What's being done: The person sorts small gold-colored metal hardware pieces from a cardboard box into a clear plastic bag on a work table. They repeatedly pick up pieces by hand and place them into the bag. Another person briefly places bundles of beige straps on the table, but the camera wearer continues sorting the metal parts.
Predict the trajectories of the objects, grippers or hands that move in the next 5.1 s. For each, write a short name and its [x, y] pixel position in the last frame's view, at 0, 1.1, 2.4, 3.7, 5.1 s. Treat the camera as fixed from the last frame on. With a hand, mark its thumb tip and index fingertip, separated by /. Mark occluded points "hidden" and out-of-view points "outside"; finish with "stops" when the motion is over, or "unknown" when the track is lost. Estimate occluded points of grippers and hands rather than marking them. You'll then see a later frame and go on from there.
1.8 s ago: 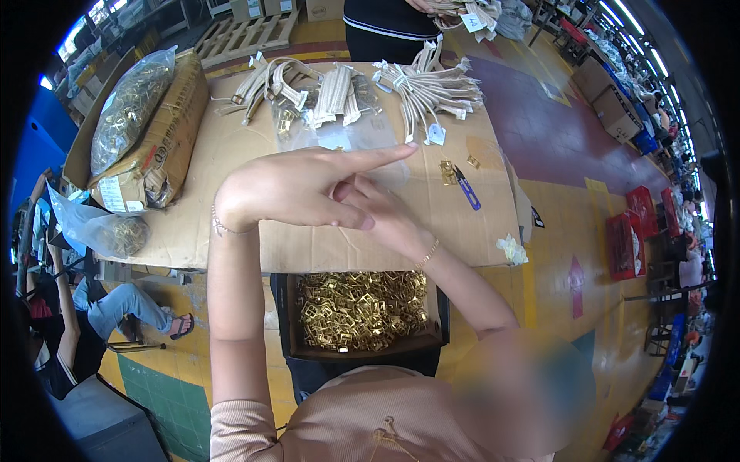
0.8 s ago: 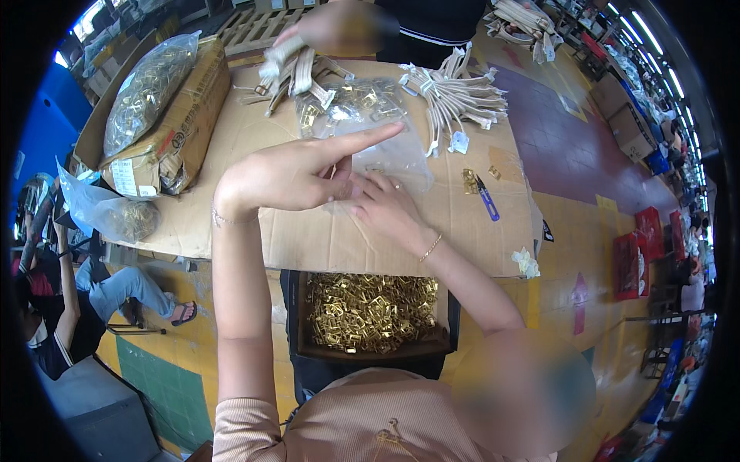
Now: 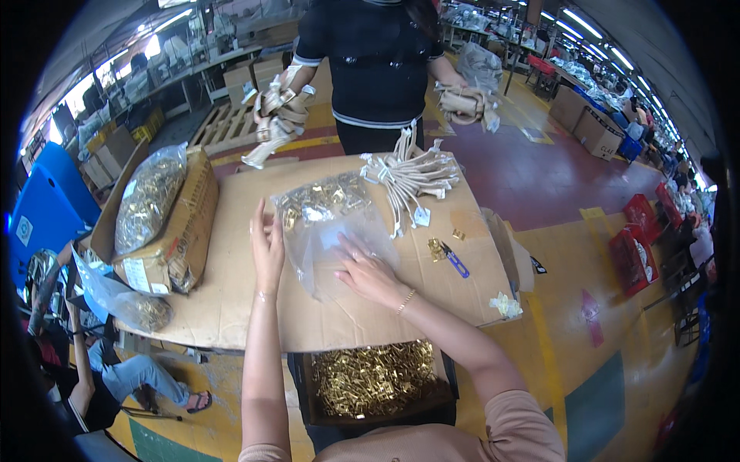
small bunch of gold buckles: hidden hidden [343, 261] [364, 284] hidden
left hand: [280, 225]/[265, 200] [298, 244]/[285, 228] [290, 240]/[277, 229] stops
right hand: [339, 276]/[337, 254] [322, 248]/[325, 232] [353, 273]/[350, 255] [387, 275]/[362, 252] [375, 280]/[360, 253]

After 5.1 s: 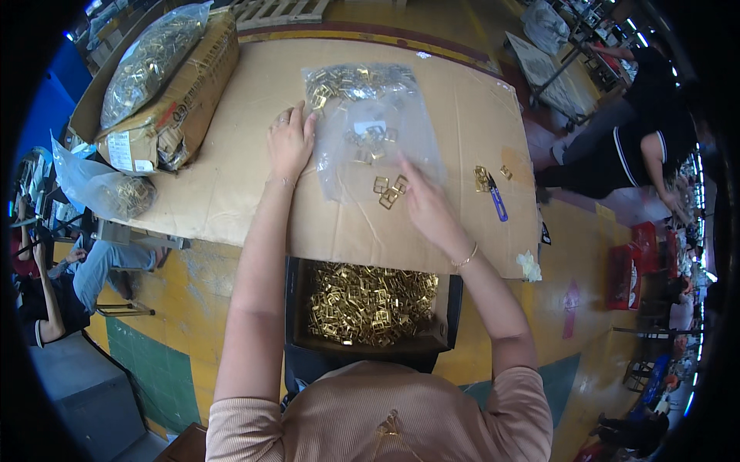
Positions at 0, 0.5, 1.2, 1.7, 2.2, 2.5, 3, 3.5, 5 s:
right hand: [407, 191]/[398, 155] [414, 174]/[393, 142] [368, 186]/[364, 166] [399, 167]/[386, 137] [389, 169]/[371, 140] [349, 202]/[344, 179] [371, 124]/[373, 109] [403, 167]/[390, 142] [345, 113]/[342, 93]

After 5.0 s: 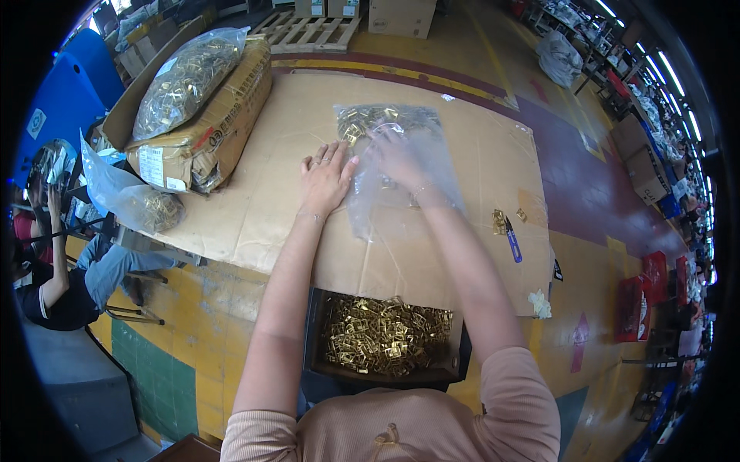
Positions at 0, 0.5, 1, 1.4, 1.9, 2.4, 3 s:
small bunch of gold buckles: hidden [405, 197] [407, 212] [403, 216] [405, 223] [404, 222] hidden
right hand: [373, 152]/[370, 133] [426, 201]/[408, 182] [432, 205]/[408, 175] [418, 210]/[395, 201] [424, 212]/[400, 198] [420, 215]/[392, 208] [418, 199]/[404, 170]

